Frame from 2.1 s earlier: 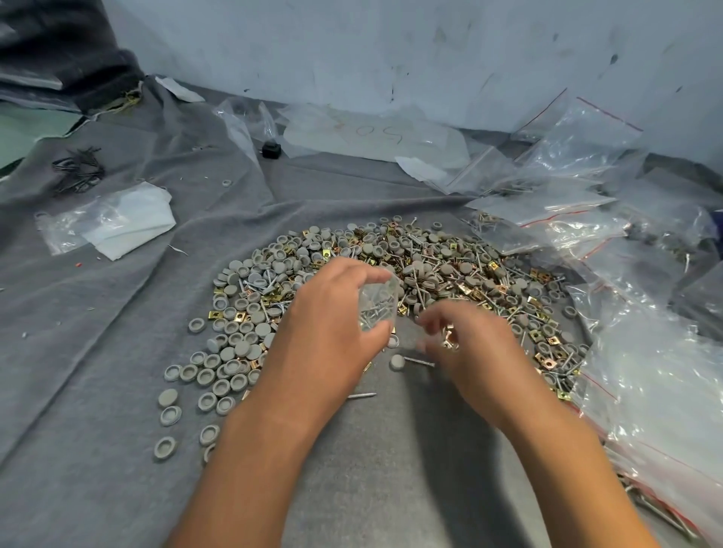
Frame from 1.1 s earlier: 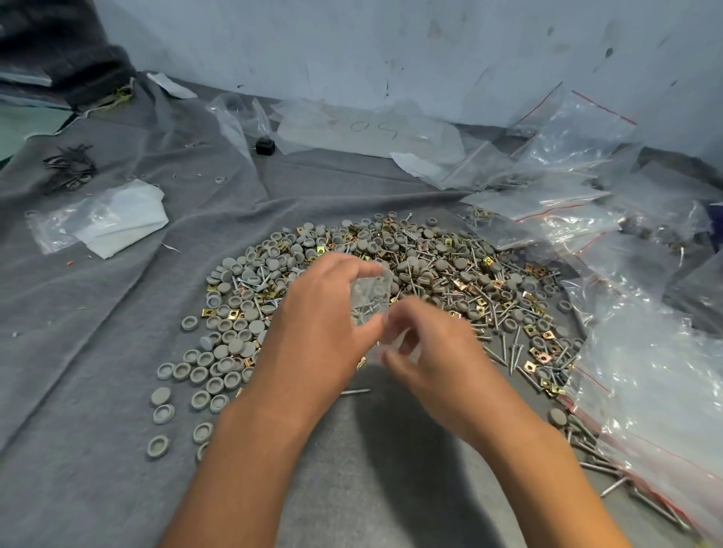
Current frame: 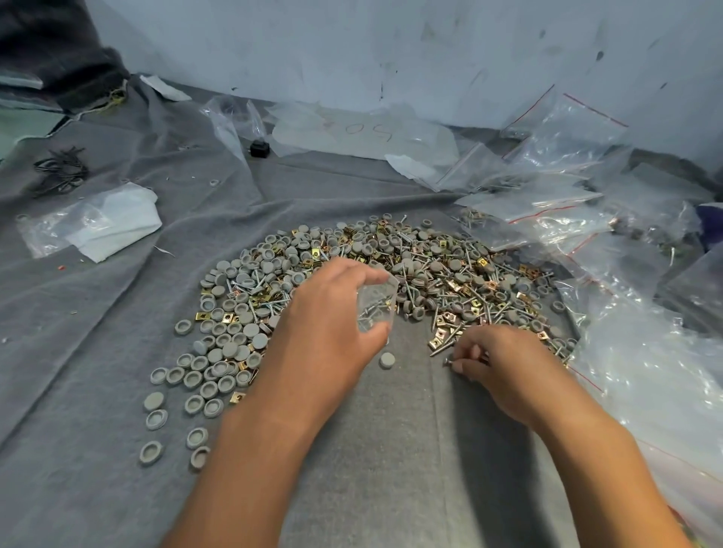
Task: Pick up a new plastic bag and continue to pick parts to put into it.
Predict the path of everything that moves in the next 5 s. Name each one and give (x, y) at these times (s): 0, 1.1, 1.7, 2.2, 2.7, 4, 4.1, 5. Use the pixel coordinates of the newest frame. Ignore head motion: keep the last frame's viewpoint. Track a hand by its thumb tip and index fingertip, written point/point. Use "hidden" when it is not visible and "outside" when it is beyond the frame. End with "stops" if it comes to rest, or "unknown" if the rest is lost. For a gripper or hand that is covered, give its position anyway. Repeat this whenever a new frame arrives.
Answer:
clear zip bag with red seal: (376, 305) (383, 309) (386, 309) stops
square brass clip nut: hidden hidden hidden (455, 344) (420, 289) hidden hidden hidden
left hand: (393, 319)/(394, 268) (397, 325)/(400, 273) (397, 323)/(403, 272) (398, 325)/(402, 274) (405, 327)/(405, 275) stops
right hand: (450, 363)/(459, 366) (444, 289)/(446, 290) (425, 343)/(435, 329) (445, 352)/(439, 338) (428, 286)/(432, 270) (440, 324)/(444, 317) (443, 326)/(447, 322) (451, 339)/(453, 329)

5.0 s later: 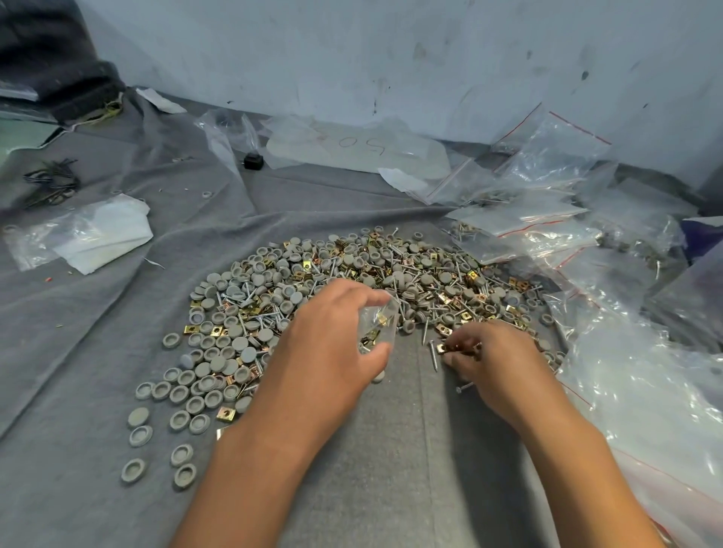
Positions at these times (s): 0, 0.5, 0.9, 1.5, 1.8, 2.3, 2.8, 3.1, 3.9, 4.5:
clear zip bag with red seal: (377, 325) (376, 327) (376, 326) (373, 326) (374, 326) (382, 329) (382, 332) (390, 329) (394, 357) (372, 344)
square brass clip nut: (442, 347) (439, 350) (413, 305) hidden hidden hidden hidden hidden hidden hidden
left hand: (393, 342)/(395, 288) (391, 340)/(394, 289) (392, 341)/(394, 288) (390, 338)/(389, 292) (390, 340)/(393, 289) (397, 343)/(397, 294) (393, 346)/(397, 296) (406, 347)/(408, 297) (399, 325)/(381, 278) (379, 313)/(359, 277)
right hand: (441, 353)/(442, 342) (438, 345)/(432, 340) (416, 308)/(417, 300) (387, 316)/(386, 282) (448, 325)/(449, 316) (430, 330)/(445, 315) (447, 310)/(447, 314) (423, 310)/(421, 295) (455, 310)/(467, 296) (414, 311)/(427, 282)

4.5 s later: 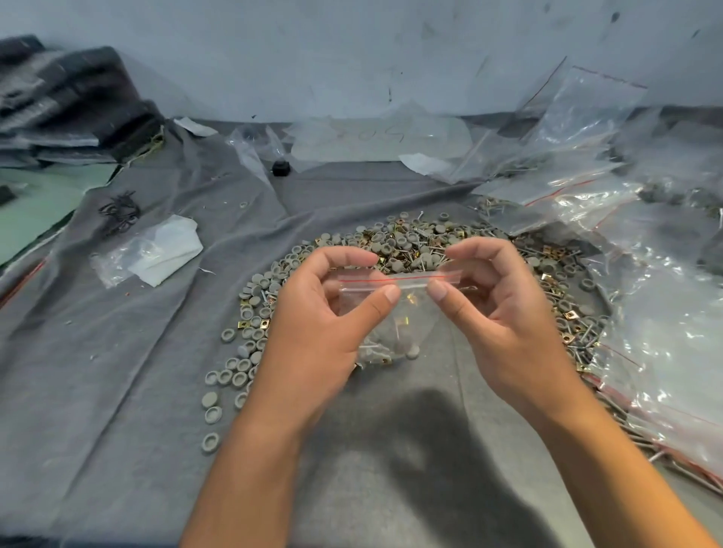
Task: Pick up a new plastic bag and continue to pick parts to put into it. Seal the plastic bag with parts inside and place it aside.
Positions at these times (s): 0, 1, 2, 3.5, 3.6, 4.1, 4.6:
clear zip bag with red seal: (395, 316) (398, 308) (411, 331) (485, 115) (523, 111) hidden hidden
left hand: (399, 288)/(377, 258) (391, 280)/(359, 253) (402, 303)/(367, 269) (365, 274)/(346, 237) (362, 275)/(344, 237) (358, 279)/(345, 238) (377, 282)/(369, 248)
right hand: (431, 283)/(442, 254) (406, 287)/(429, 240) (433, 308)/(470, 270) (526, 52)/(539, 40) (573, 67)/(584, 61) (676, 298)/(688, 284) outside

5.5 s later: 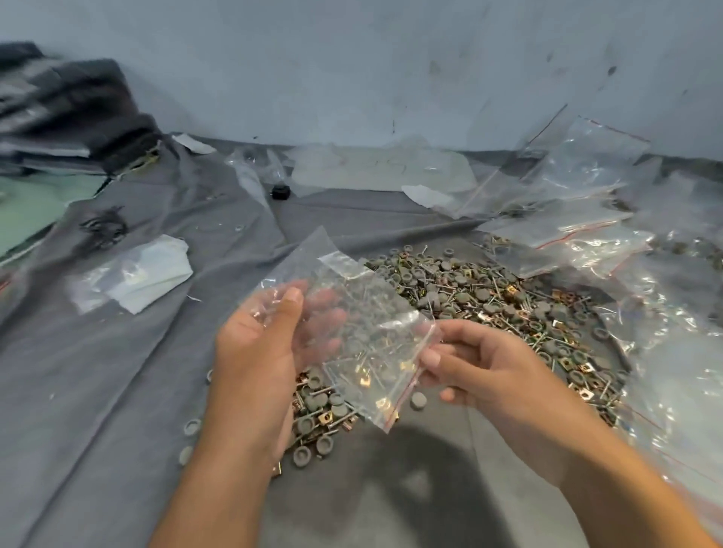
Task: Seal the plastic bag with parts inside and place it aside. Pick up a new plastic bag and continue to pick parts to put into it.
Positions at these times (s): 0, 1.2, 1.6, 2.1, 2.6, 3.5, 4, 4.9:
clear zip bag with red seal: (352, 325) (335, 307) (343, 313) (368, 345) (349, 330) (352, 339) (352, 346) (373, 351)
silver screw: hidden hidden (363, 409) (385, 346) hidden hidden hidden hidden
silver screw: hidden hidden hidden hidden (350, 424) (350, 424) (366, 402) hidden
left hand: (297, 289)/(304, 283) (298, 323)/(329, 308) (335, 325)/(346, 291) (383, 374)/(382, 317) (365, 348)/(355, 295) (364, 359)/(366, 303) (361, 366)/(362, 308) (387, 374)/(386, 312)
right hand: (426, 364)/(411, 337) (349, 412)/(342, 393) (377, 397)/(365, 384) (398, 346)/(397, 331) (365, 410)/(375, 396) (354, 427)/(357, 410) (379, 395)/(385, 401) (506, 417)/(508, 413)

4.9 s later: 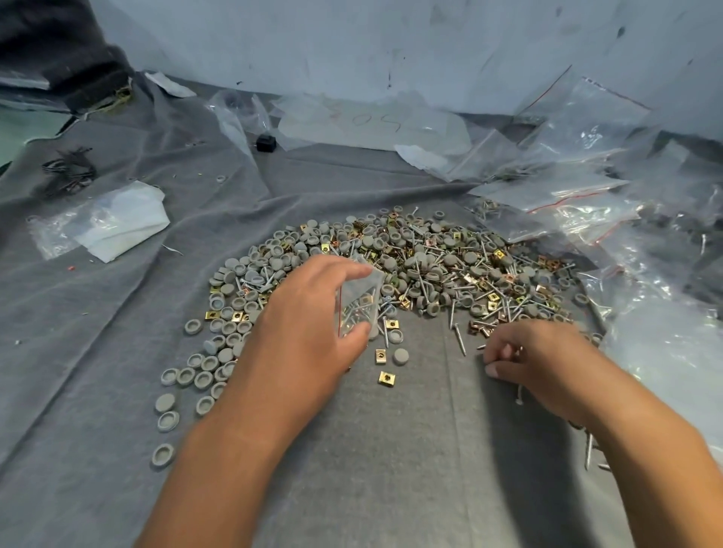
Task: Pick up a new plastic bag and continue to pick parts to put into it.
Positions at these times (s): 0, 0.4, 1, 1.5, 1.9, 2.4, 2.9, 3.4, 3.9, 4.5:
clear zip bag with red seal: (359, 303) (362, 303) (377, 309) (370, 305) (372, 307) stops
silver screw: hidden hidden hidden (507, 359) (503, 359) (433, 299) hidden hidden hidden hidden
silver screw: (460, 340) (460, 340) (460, 340) (460, 340) (460, 340) (460, 340) (460, 340) (441, 343) (382, 312) hidden
left hand: (372, 326)/(375, 264) (377, 328)/(380, 265) (395, 333)/(394, 270) (386, 331)/(388, 267) (389, 330)/(390, 267) (391, 329)/(394, 269) (387, 332)/(391, 274) (393, 329)/(396, 266) (386, 335)/(394, 278) (387, 334)/(396, 278)
right hand: (486, 374)/(488, 369) (511, 381)/(506, 363) (415, 294)/(430, 276) (500, 372)/(511, 358) (517, 358)/(519, 360) (446, 307)/(448, 312) (417, 295)/(421, 292) (446, 349)/(452, 344) (390, 319)/(382, 295) (390, 355)/(394, 349)

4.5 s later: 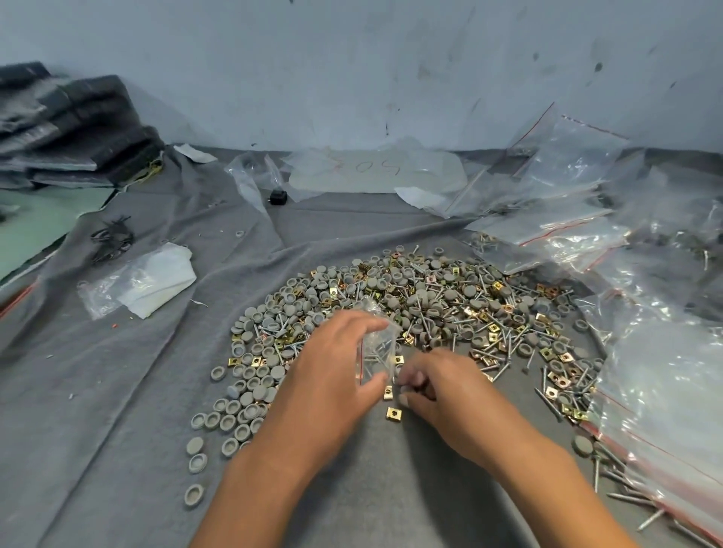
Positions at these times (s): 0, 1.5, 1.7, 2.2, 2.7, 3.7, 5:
clear zip bag with red seal: (377, 350) (347, 281) (377, 322) (385, 348) (370, 329) (394, 366) (393, 368)
left hand: (390, 372)/(394, 319) (285, 237)/(321, 225) (328, 302)/(331, 283) (403, 365)/(414, 310) (356, 338)/(373, 295) (412, 378)/(412, 329) (409, 392)/(408, 327)
right hand: (396, 390)/(399, 384) (430, 300)/(398, 294) (445, 302)/(424, 306) (394, 337)/(396, 326) (443, 335)/(445, 319) (401, 340)/(396, 325) (431, 323)/(438, 314)

